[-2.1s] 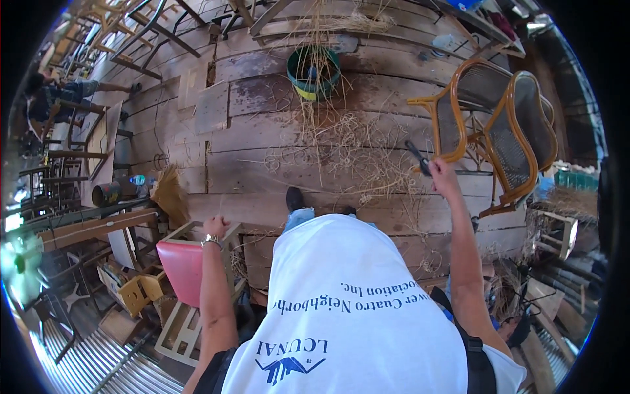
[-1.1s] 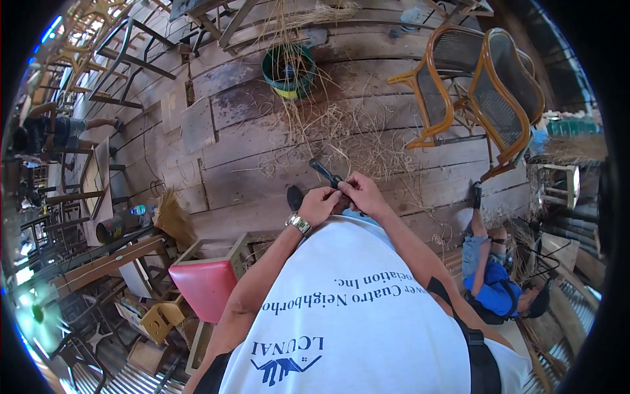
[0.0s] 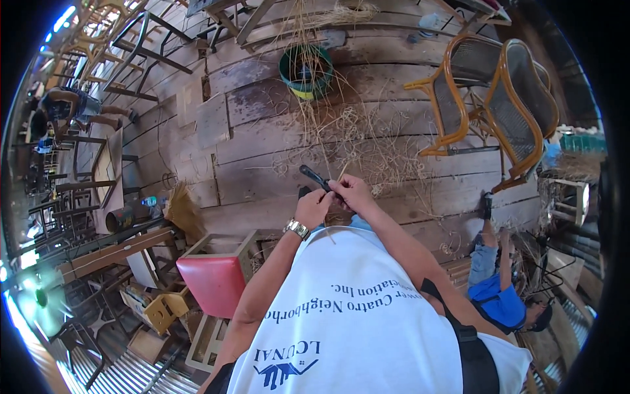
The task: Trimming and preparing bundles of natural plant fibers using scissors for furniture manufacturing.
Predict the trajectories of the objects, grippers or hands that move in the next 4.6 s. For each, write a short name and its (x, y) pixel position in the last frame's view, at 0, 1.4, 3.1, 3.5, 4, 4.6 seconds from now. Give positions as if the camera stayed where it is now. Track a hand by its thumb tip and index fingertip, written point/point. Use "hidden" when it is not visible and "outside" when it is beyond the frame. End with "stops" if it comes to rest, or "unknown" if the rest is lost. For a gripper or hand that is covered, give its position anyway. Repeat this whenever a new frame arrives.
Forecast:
black scissors: (324, 183) (387, 139) (331, 180) (399, 154) (408, 145) (338, 185)
long thin rattan strand: (345, 167) (328, 208) (357, 153) (352, 201) (230, 225) (353, 169)
left hand: (332, 195)/(326, 203) (238, 290)/(237, 295) (337, 189)/(330, 199) (285, 252)/(278, 260) (232, 242)/(235, 246) (342, 200)/(342, 204)
right hand: (331, 182)/(336, 190) (391, 138)/(393, 148) (338, 179)/(344, 188) (406, 153)/(406, 163) (413, 140)/(415, 147) (349, 187)/(352, 191)

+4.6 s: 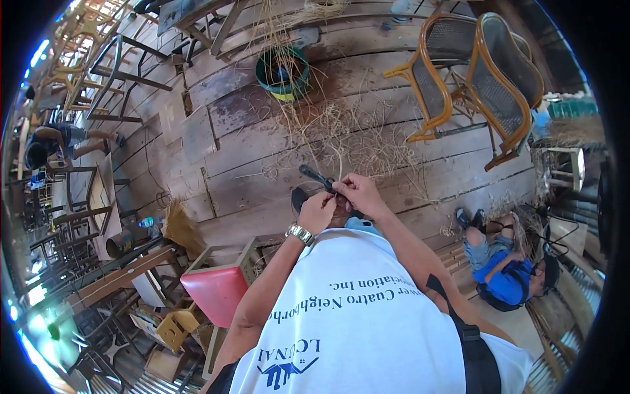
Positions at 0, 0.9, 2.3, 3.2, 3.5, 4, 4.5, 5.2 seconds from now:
black scissors: (327, 183) (440, 158) (318, 190) (333, 148) (317, 170) (306, 185) (331, 169) (310, 193)
long thin rattan strand: (341, 165) (239, 186) (303, 178) (332, 184) (334, 156) (331, 154) (325, 195) (326, 169)
left hand: (333, 197)/(334, 202) (214, 247)/(215, 248) (303, 90)/(302, 86) (326, 216)/(325, 220) (321, 198)/(322, 204) (315, 199)/(316, 208) (298, 232)/(292, 239) (316, 206)/(314, 214)
right hand: (338, 184)/(342, 187) (442, 150)/(447, 158) (327, 183)/(329, 190) (339, 151)/(340, 159) (326, 171)/(330, 178) (317, 185)/(321, 192) (341, 163)/(346, 173) (316, 192)/(322, 198)

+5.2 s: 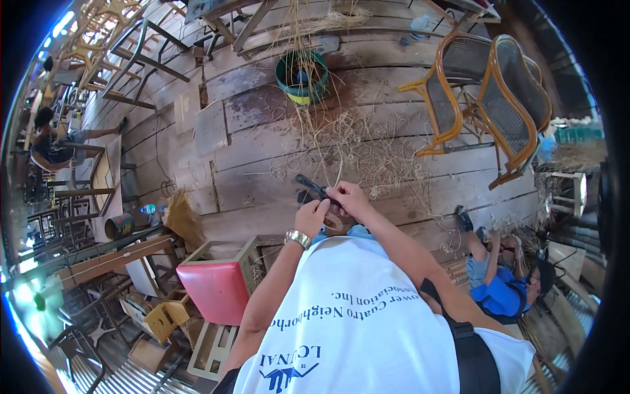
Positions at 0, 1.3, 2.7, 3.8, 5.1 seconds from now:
black scissors: (322, 191) (383, 151) (344, 179) (468, 217) (434, 113)
long thin rattan strand: (340, 169) (329, 204) (333, 193) (261, 239) (358, 110)
left hand: (327, 204)/(324, 212) (263, 264)/(258, 266) (334, 200)/(330, 212) (202, 240)/(199, 241) (300, 121)/(304, 131)
right hand: (328, 190)/(333, 197) (387, 153)/(389, 161) (355, 178)/(357, 185) (478, 231)/(480, 234) (440, 113)/(435, 122)

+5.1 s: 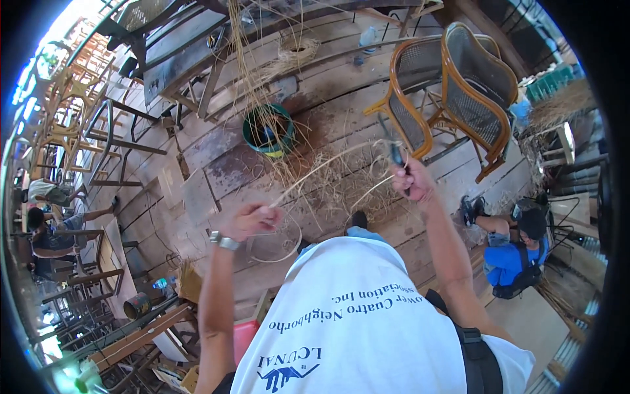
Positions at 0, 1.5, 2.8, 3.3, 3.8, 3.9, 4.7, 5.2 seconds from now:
black scissors: (396, 153) hidden hidden (413, 151) (390, 152) (389, 162) (410, 196) (382, 186)
long thin rattan strand: (325, 163) outside (303, 1) stops
right hand: (402, 151)/(399, 162) (447, 160)/(443, 168) (430, 165)/(429, 172) (421, 152)/(423, 160) (394, 158)/(401, 146) (397, 168)/(403, 158) (415, 194)/(417, 204) (388, 187)/(392, 192)

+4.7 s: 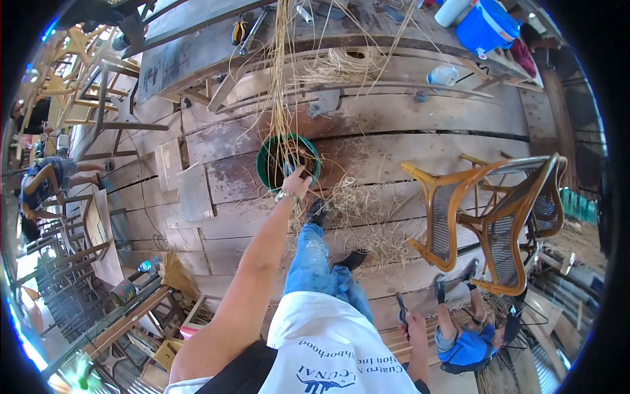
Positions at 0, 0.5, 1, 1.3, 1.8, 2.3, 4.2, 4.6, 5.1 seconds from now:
black scissors: (403, 313) (382, 306) (387, 283) (386, 295) (358, 319) (370, 318) (318, 324) (313, 335) (314, 325)
long thin rattan strand: hidden (300, 94) (287, 209) (275, 246) (303, 281) (281, 308) (301, 327) (314, 336) (314, 331)
left hand: (310, 180)/(301, 165) (306, 128)/(304, 133) (280, 261)/(283, 271) (269, 333)/(267, 333) (312, 322)/(311, 316) (254, 319)/(255, 315) (288, 326)/(296, 321) (309, 338)/(312, 336) (310, 334)/(312, 327)
right hand: (408, 315)/(404, 324) (387, 312)/(388, 317) (392, 287)/(393, 292) (391, 298)/(393, 301) (364, 325)/(368, 325) (375, 323)/(379, 323) (328, 327)/(328, 325) (323, 336)/(323, 337) (319, 333)/(327, 327)

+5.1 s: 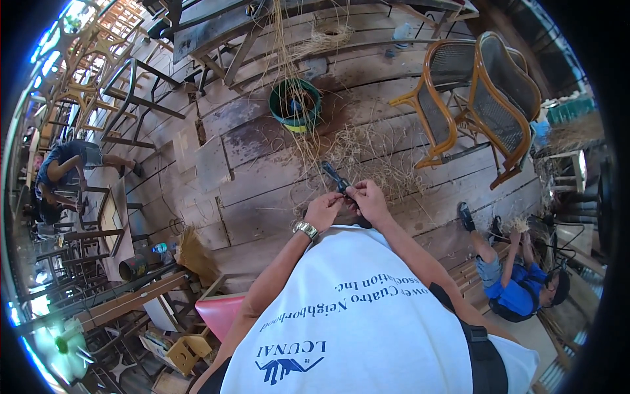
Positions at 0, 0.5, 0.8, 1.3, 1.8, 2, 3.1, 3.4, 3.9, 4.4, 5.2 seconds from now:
black scissors: (342, 183) (340, 185) (340, 187) (352, 175) (358, 165) (339, 181) (379, 158) (381, 156) (332, 183) (340, 171) (405, 178)
long thin rattan strand: (344, 196) (345, 197) (342, 200) (343, 191) (347, 190) (341, 186) (340, 198) (362, 198) (337, 194) (340, 192) (270, 215)
left hand: (341, 200)/(341, 197) (345, 203)/(347, 203) (341, 205)/(340, 203) (334, 207)/(328, 213) (290, 242)/(279, 226) (337, 194)/(336, 197) (293, 232)/(289, 240) (260, 263)/(253, 257) (328, 201)/(326, 209) (299, 214)/(293, 204) (253, 209)/(259, 206)
right hand: (349, 189)/(356, 188) (348, 192)/(353, 193) (345, 195)/(350, 196) (357, 175)/(362, 185) (363, 162)/(369, 172) (344, 178)/(351, 187) (384, 156)/(388, 165) (387, 157)/(393, 166) (345, 180)/(352, 188) (348, 170)/(357, 178) (412, 171)/(414, 177)

